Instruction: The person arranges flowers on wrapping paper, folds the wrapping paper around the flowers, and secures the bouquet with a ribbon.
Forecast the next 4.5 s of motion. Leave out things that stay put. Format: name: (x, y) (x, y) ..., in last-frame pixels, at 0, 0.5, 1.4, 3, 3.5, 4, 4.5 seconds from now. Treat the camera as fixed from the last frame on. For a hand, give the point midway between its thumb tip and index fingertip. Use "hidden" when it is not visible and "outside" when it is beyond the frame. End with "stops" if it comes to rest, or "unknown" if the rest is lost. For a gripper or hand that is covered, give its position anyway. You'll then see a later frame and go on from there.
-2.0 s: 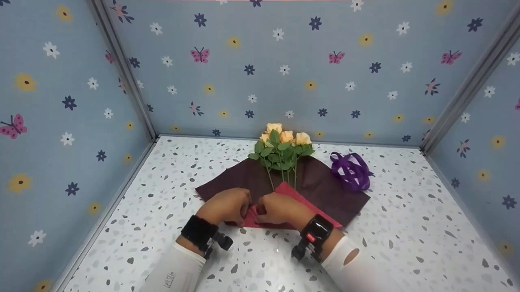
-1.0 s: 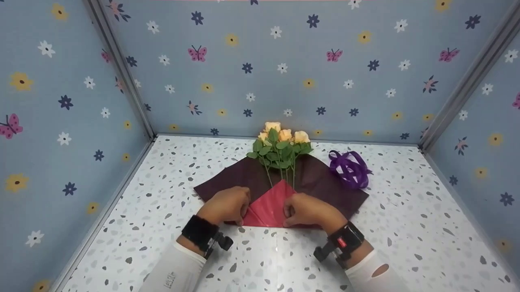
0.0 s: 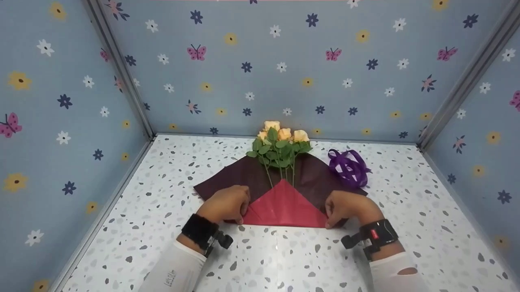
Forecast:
left hand: (235, 218) (235, 217) (234, 207) (203, 158) (231, 170) (253, 178) (272, 200)
right hand: (324, 221) (339, 219) (328, 216) stops

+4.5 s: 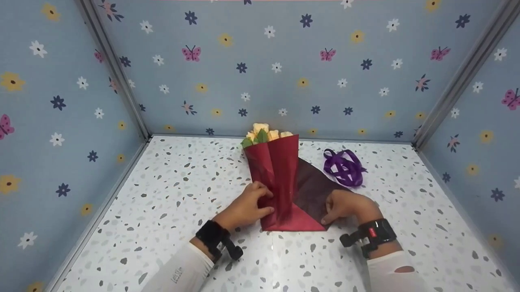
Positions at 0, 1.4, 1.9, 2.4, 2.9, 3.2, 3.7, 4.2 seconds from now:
red and maroon wrapping paper: (284, 189) (289, 189) (289, 190) (291, 193) stops
left hand: (267, 200) (262, 197) (251, 167) (244, 153) (246, 153) (247, 160) (247, 163) (250, 181)
right hand: (321, 216) (273, 215) (267, 219) stops

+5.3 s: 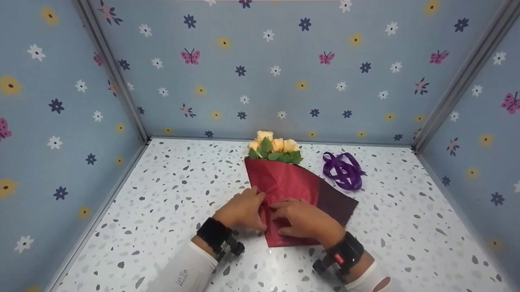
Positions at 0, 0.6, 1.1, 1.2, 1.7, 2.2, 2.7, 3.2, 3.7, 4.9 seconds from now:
red and maroon wrapping paper: (291, 196) (291, 196) (291, 196) (289, 197) (291, 201) (292, 200) (292, 200) (292, 199) (285, 197) (264, 196)
left hand: (259, 212) (261, 216) (262, 216) (262, 215) (262, 215) (263, 215) (269, 218) (268, 219) (269, 220) (227, 179)
right hand: (271, 222) (273, 220) (275, 216) (282, 207) (324, 185) (342, 188) (339, 175) unknown

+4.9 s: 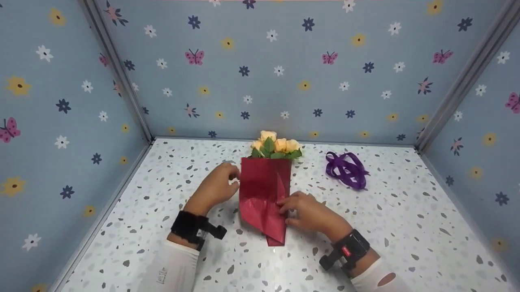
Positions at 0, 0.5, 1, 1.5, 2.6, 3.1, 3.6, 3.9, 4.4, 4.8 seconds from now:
left hand: (231, 178) (267, 195) (265, 211) (263, 211) (267, 214) (271, 209) stops
right hand: (276, 214) (277, 214) (278, 201) (279, 201) (284, 172) (285, 185) (280, 198) (281, 204) stops

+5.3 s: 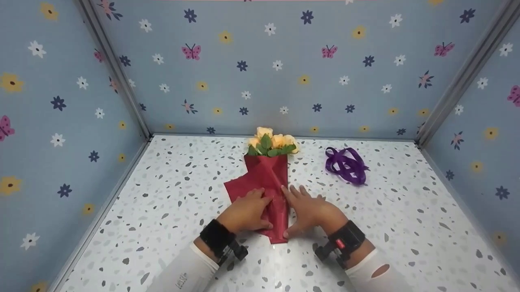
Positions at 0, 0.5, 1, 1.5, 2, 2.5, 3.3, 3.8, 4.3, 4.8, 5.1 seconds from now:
red and maroon wrapping paper: (264, 193) (267, 194) (270, 194) (274, 195) (279, 194) (279, 195) (277, 196) (269, 197) (258, 195) (220, 185) (199, 180)
bunch of peach roses: (272, 144) (272, 144) (274, 144) (278, 142) (283, 138) (284, 142) (283, 145) (281, 146) (267, 144) (231, 138) (214, 135)
left hand: (267, 207) (271, 207) (273, 208) (278, 207) (281, 208) unknown
right hand: (276, 204) (286, 179) (288, 178) (281, 188) (283, 188) (283, 188) (293, 188) (286, 191) (283, 190) (292, 188) (300, 185)

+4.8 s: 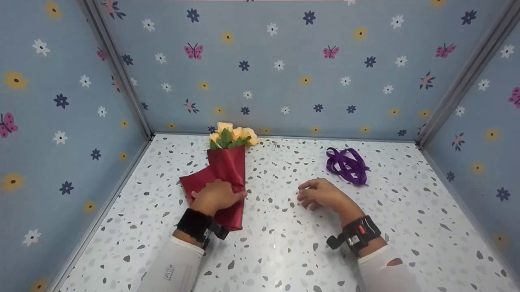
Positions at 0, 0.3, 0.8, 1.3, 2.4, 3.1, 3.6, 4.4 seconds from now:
red and maroon wrapping paper: (221, 184) (200, 178) (179, 170) stops
bunch of peach roses: (232, 137) (215, 134) (197, 130) stops
purple ribbon: (347, 165) (347, 165) (347, 165) (345, 162) (334, 167) (307, 181) (314, 176) (309, 175)
left hand: (231, 190) (210, 190) (184, 179) (191, 177) (292, 181) (269, 178) (243, 174) (210, 172)
right hand: (293, 188) (300, 185) (310, 179) (336, 170) (302, 186) (326, 174) (375, 171) (408, 181)

